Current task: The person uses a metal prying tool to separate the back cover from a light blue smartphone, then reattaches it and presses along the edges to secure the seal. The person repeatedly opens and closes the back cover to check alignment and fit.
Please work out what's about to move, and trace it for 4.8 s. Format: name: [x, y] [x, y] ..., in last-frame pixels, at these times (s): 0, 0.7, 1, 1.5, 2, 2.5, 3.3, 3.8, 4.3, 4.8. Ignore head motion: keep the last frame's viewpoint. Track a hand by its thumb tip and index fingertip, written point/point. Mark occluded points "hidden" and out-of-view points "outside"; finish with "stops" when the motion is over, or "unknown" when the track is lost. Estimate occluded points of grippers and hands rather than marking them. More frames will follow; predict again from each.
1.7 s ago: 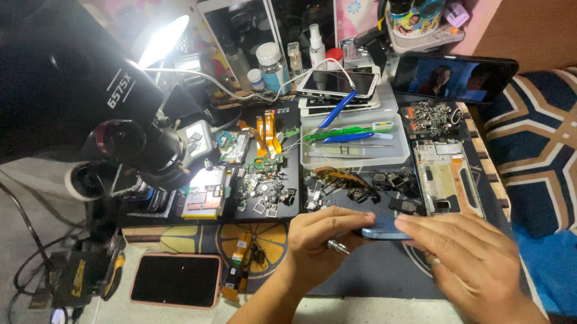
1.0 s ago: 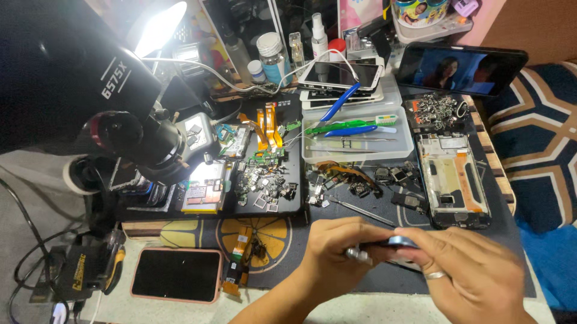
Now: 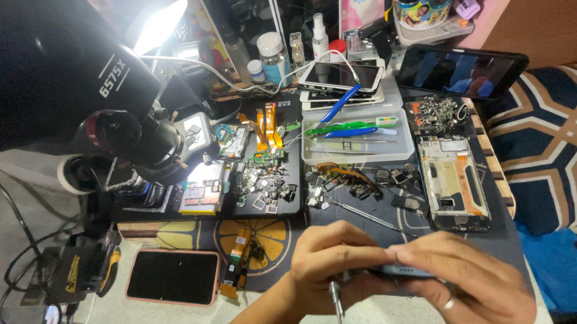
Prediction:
light blue smartphone: [392, 273] [389, 272] [403, 243] [391, 240] [389, 233] [377, 228] [385, 241] [371, 229] [374, 224] [376, 237]
silver screwdriver with red cap: [334, 293] [334, 307] [343, 263] [365, 262] [368, 248] [354, 241] [366, 272] [338, 235] [317, 220] [306, 236]
left hand: [391, 286]/[389, 251] [395, 296]/[387, 271] [380, 261]/[381, 232] [369, 252]/[371, 240] [366, 248]/[374, 229] [345, 240]/[351, 224] [366, 248]/[356, 240] [337, 246]/[335, 218] [344, 236]/[341, 212] [347, 244]/[343, 231]
right hand: [413, 286]/[402, 249] [415, 285]/[409, 268] [422, 245]/[421, 225] [399, 251]/[391, 233] [394, 243]/[394, 228] [394, 240]/[387, 220] [387, 247]/[379, 231] [393, 238]/[387, 220] [399, 232]/[396, 213] [403, 239]/[398, 224]

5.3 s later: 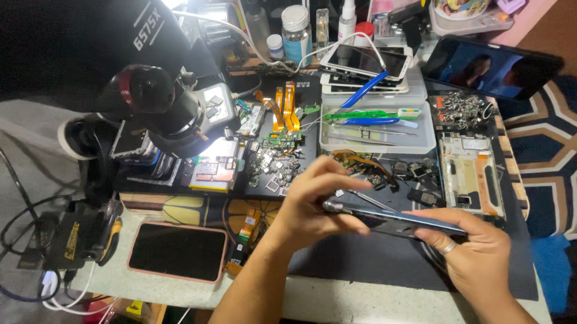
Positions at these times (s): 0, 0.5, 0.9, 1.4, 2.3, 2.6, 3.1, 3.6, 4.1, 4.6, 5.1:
light blue smartphone: [397, 220] [437, 193] [429, 194] [421, 196] [535, 158] [501, 163] [448, 184] [396, 211] stops
silver screwdriver with red cap: [333, 206] [370, 247] [372, 251] [371, 252] [386, 203] [416, 210] [394, 195] stops
flat metal prying tool: [375, 202] [375, 202] [375, 202] [375, 202] [375, 202] [375, 202] [430, 234] [319, 187] [360, 227] [371, 241] [408, 244]
left hand: [360, 237]/[356, 191] [374, 261]/[362, 246] [364, 256]/[363, 246] [364, 264]/[365, 247] [371, 208]/[385, 197] [401, 216]/[413, 204] [401, 229]/[404, 221] [311, 192]/[300, 177] [375, 217]/[366, 225] [383, 229]/[369, 236] [397, 246]/[393, 273]
right hand: [418, 231]/[417, 213] [451, 212]/[466, 194] [444, 212]/[456, 194] [445, 210]/[454, 194] outside [545, 185]/[555, 177] [475, 193]/[485, 178] [416, 225]/[415, 208] stops

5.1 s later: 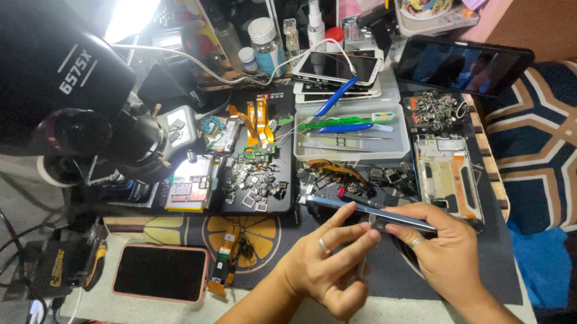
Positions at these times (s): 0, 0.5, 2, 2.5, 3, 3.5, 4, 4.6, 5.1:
light blue smartphone: [371, 214] [369, 213] [424, 170] [421, 174] [425, 179] [428, 183] [436, 183] [426, 185] [417, 185]
flat metal prying tool: [364, 257] [361, 259] hidden [308, 212] [303, 230] [312, 239] [322, 217] [322, 220] [312, 219]
left hand: [366, 253]/[358, 283] [366, 259]/[356, 272] [352, 229]/[341, 226] [320, 211]/[313, 202] [335, 223]/[317, 215] [349, 225]/[332, 221] [343, 210]/[339, 192] [359, 231]/[367, 214] [349, 224]/[356, 208]
right hand: [391, 227]/[390, 212] [389, 232]/[387, 207] [458, 189]/[442, 182] [414, 200]/[418, 198] [405, 203]/[406, 187] [399, 207]/[402, 187] [402, 209]/[408, 190] [390, 217]/[395, 201] [413, 206]/[418, 192]

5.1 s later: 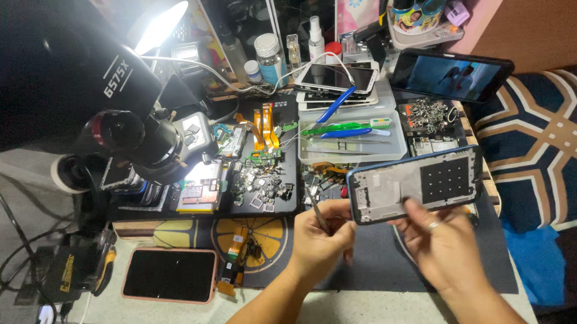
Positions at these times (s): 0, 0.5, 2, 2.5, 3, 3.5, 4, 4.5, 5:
light blue smartphone: [414, 185] [361, 223] [356, 273] [357, 283] [357, 283] [356, 288] [353, 278] [374, 257] [369, 252]
flat metal prying tool: [319, 216] hidden outside outside outside outside outside outside outside
left hand: [353, 223]/[358, 208] [302, 266]/[306, 235] outside/[339, 284] outside/[345, 276] outside/[342, 283] outside/[345, 279] outside/[336, 302] [329, 316]/[327, 290] [320, 301]/[323, 281]
right hand: [411, 205]/[415, 193] [365, 253]/[411, 182] [352, 295]/[354, 246] [339, 323]/[347, 264] [341, 307]/[346, 270] [350, 314]/[344, 269] [351, 305]/[338, 276] [337, 316]/[332, 285] [325, 297]/[330, 280]

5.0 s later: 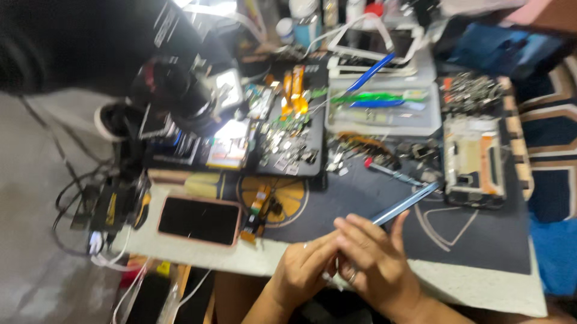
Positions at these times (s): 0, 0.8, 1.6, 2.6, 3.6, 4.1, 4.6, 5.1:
flat metal prying tool: [332, 282] [331, 280] [332, 290] [330, 295] [344, 289] [347, 279] [348, 276] [356, 274]
left hand: [332, 257]/[337, 238] [335, 254]/[337, 232] [340, 259]/[340, 241] [336, 259]/[347, 243] [342, 269]/[347, 240] [344, 275]/[345, 244] [347, 278]/[352, 240] [354, 275]/[360, 242]
right hand: [337, 255]/[344, 238] [339, 250]/[349, 225] [336, 262]/[350, 227] [349, 262]/[358, 230] [353, 259]/[367, 215] [350, 260]/[362, 221] [355, 258]/[364, 220] [362, 262]/[406, 195]

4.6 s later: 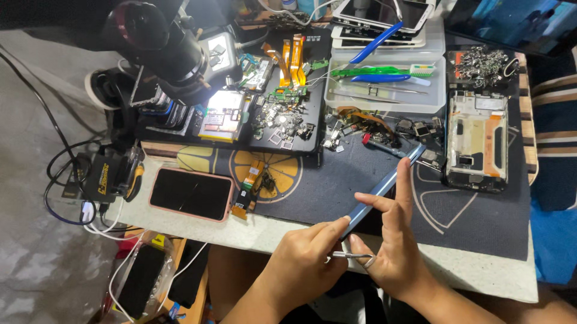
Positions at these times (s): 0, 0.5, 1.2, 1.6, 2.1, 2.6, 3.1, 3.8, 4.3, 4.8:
light blue smartphone: [380, 193] [385, 193] [389, 191] [390, 185] [391, 184] [395, 181] [399, 179] [398, 173] [402, 171] [395, 166]
flat metal prying tool: [341, 255] [349, 253] [359, 246] [366, 236] [371, 233] [377, 217] [389, 225] [394, 202] [401, 197] [393, 185]
left hand: [340, 257]/[347, 219] [347, 254]/[355, 220] [354, 249]/[355, 221] [360, 239]/[361, 205] [364, 238]/[362, 209] [363, 231]/[356, 220] [371, 230]/[363, 211] [384, 214]/[380, 181] [388, 208]/[373, 199] [378, 201]/[376, 185]
right hand: [349, 237]/[360, 199] [356, 242]/[407, 173] [347, 239]/[410, 170] [349, 236]/[420, 165] [355, 233]/[414, 162] [367, 224]/[419, 159] [367, 220]/[426, 148] [377, 210]/[423, 147] [385, 201]/[424, 149] [387, 201]/[412, 156]

